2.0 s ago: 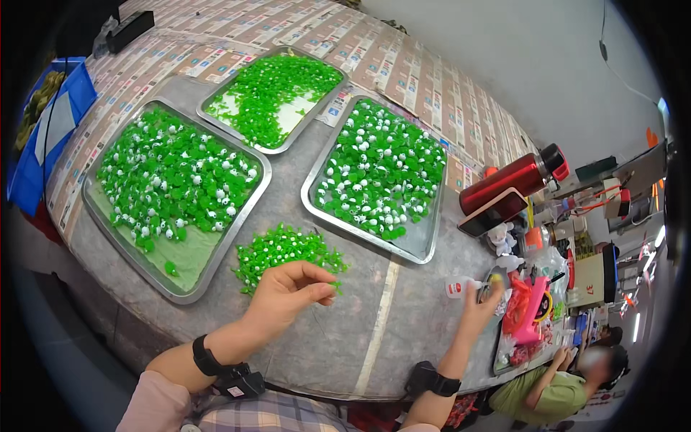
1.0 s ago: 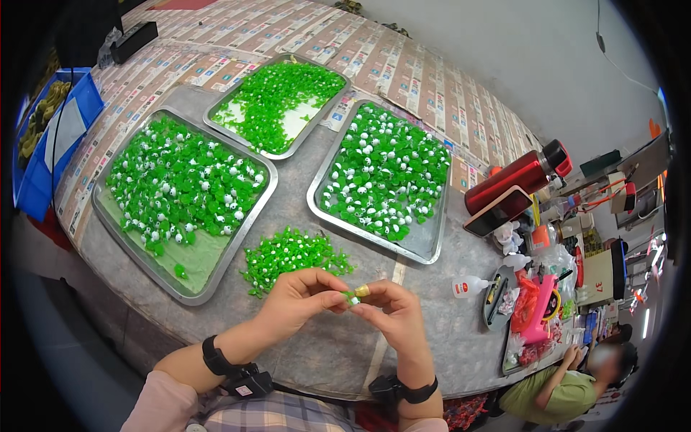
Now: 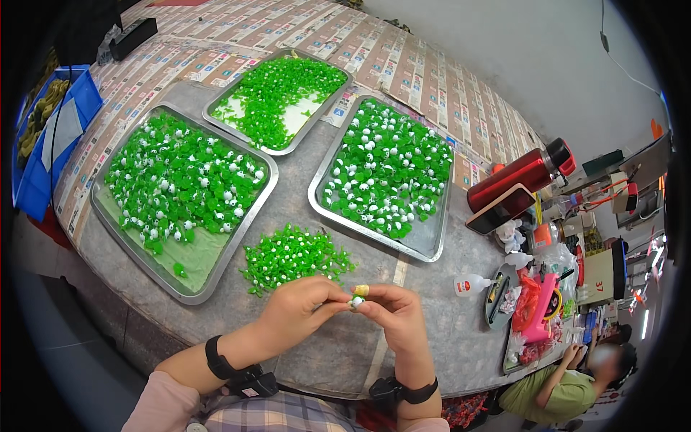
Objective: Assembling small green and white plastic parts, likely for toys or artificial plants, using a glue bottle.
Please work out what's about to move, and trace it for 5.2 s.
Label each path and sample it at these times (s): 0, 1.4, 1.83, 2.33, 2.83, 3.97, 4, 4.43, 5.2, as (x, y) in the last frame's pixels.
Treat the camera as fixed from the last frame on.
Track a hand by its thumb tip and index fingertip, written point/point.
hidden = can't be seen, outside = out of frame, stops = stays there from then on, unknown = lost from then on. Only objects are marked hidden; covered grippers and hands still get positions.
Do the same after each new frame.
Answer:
white glue bottle with red label: (470, 285) (470, 285) (470, 285) (470, 285) (470, 285) (470, 285) (470, 285) (473, 282) (426, 322)
small green plastic toy body: hidden hidden (335, 287) (335, 287) (335, 287) (358, 310) (355, 306) (345, 292) (349, 297)
left hand: (343, 305)/(342, 298) (345, 315)/(345, 302) (301, 239)/(306, 229) (209, 122)/(204, 123) (198, 194)/(198, 193) (349, 314)/(361, 306) (346, 309)/(355, 299) (336, 288)/(343, 282) (339, 294)/(345, 291)
right hand: (361, 305)/(359, 288) (377, 294)/(377, 282) (412, 275)/(415, 266) (410, 277)/(410, 269) (411, 276)/(414, 270) (413, 306)/(412, 301) (430, 297)/(430, 292) (464, 282)/(479, 271) (424, 342)/(446, 313)

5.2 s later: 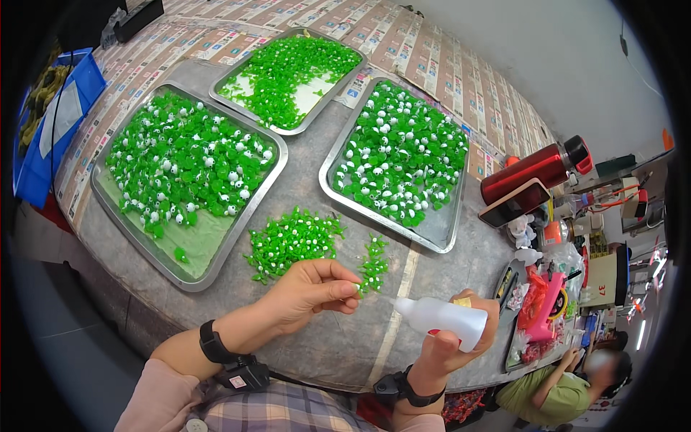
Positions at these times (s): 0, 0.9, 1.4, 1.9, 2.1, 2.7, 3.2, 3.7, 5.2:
white glue bottle with red label: (445, 321) (442, 312) (443, 318) (499, 271) (483, 280) (488, 283) stops
green and white plastic toy head: hidden hidden hidden hidden hidden (429, 216) (368, 293) (376, 290) hidden
right hand: (441, 342)/(461, 310) (443, 331)/(460, 306) (451, 335)/(457, 310) (497, 274)/(503, 261) (478, 279)/(490, 268) (433, 224)/(436, 213) (374, 300)/(375, 283) (380, 297)/(387, 279) (367, 294)/(370, 289)

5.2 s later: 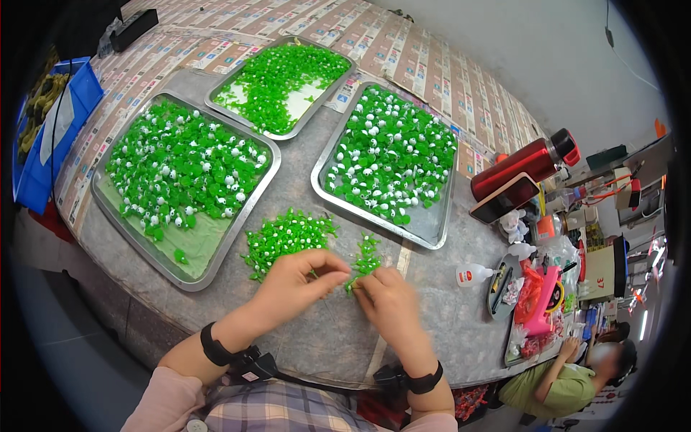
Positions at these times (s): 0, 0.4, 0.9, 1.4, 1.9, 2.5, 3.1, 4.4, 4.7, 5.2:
white glue bottle with red label: (472, 274) (472, 274) (480, 271) (444, 302) (425, 300) (443, 303) (444, 303) (477, 267) stops
green and white plastic toy head: hidden hidden hidden hidden hidden hidden hidden (405, 217) (409, 216) (358, 284)
left hand: (343, 275)/(345, 271) (345, 292)/(350, 288) (343, 287)/(355, 276) (340, 281)/(346, 275) (340, 280)/(345, 278) (341, 281)/(345, 276) (340, 280)/(345, 272) unknown
right hand: (361, 291)/(364, 285) (381, 291)/(386, 289) (473, 269)/(484, 262) (444, 328)/(465, 291) (427, 320)/(442, 298) (444, 323)/(458, 294) (447, 319)/(459, 293) (411, 225)/(415, 215) (415, 223)/(419, 212) (365, 291)/(364, 273)

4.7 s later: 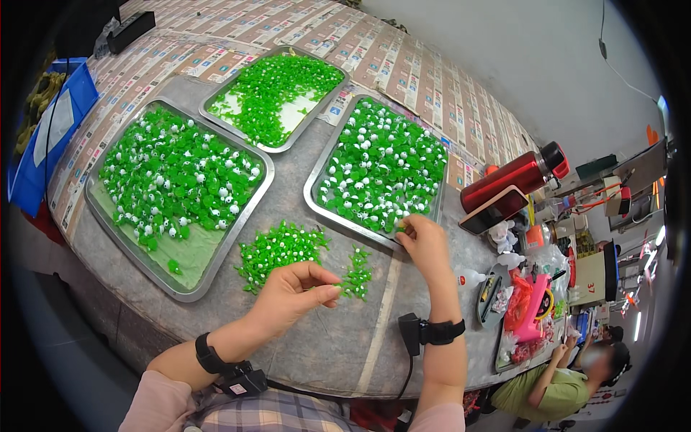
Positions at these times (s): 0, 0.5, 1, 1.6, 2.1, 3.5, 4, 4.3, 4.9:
white glue bottle with red label: (469, 279) (469, 279) (469, 279) (469, 279) (469, 279) (469, 279) (483, 277) (458, 301) (410, 313)
green and white plastic toy head: (397, 228) (348, 296) (350, 295) (352, 295) (351, 300) hidden hidden hidden hidden
right hand: (403, 235)/(407, 225) (355, 303)/(354, 286) (356, 300)/(358, 284) (359, 300)/(363, 287) (356, 302)/(350, 287) (475, 291)/(488, 287) (475, 283)/(484, 267) (463, 323)/(469, 291) (403, 332)/(426, 306)

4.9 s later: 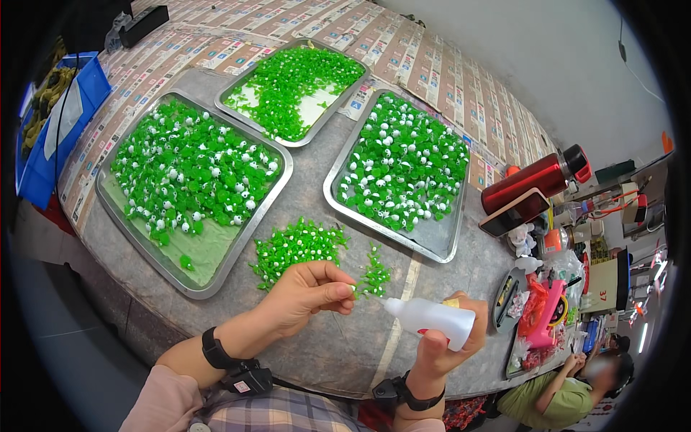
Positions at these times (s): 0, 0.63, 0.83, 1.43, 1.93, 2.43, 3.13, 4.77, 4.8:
white glue bottle with red label: (434, 321) (448, 321) (443, 324) (503, 280) (486, 289) stops
small green plastic toy body: (354, 289) (356, 289) (358, 289) (354, 286) (352, 285) (355, 282) (364, 304) stops
green and white plastic toy head: hidden hidden hidden hidden hidden (421, 221) (369, 301) stops
left hand: (345, 286)/(349, 285) (347, 287)/(348, 285) (346, 290)/(350, 281) (343, 286)/(347, 277) (341, 284)/(344, 276) (346, 285)/(349, 278) (351, 302)/(357, 295) (356, 308)/(356, 301) (356, 308)/(356, 301)
right hand: (425, 340)/(449, 312) (448, 340)/(459, 315) (440, 340)/(457, 314) (500, 288)/(509, 273) (494, 266)/(507, 258) (426, 228)/(432, 218) (375, 308)/(374, 289) stops

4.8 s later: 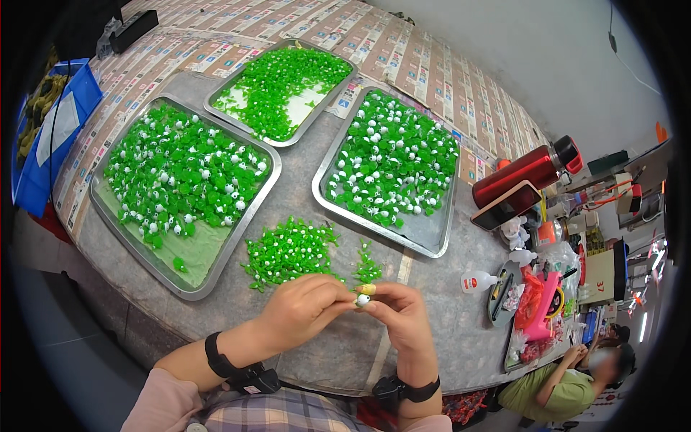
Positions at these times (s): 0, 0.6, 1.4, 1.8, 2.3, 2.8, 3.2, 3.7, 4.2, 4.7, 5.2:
white glue bottle with red label: (476, 282) (476, 282) (476, 282) (497, 281) (436, 316) (422, 313) (429, 309) (433, 315) (492, 279) (479, 284) (479, 284)
left hand: (347, 305)/(347, 298) (255, 218)/(270, 207) (337, 282)/(350, 273) (339, 288)/(350, 277) (336, 286)/(337, 282) (336, 285)/(338, 283) (336, 283)/(337, 287) (336, 290)/(336, 282) (333, 284)/(336, 275) stops
right hand: (367, 307)/(364, 285) (380, 248)/(383, 239) (506, 288)/(522, 287) (492, 282)/(495, 270) (434, 339)/(454, 303) (423, 331)/(439, 306) (432, 326)/(446, 301) (443, 329)/(448, 308) (500, 287)/(501, 273) (499, 269)/(519, 261) (424, 221)/(431, 218)

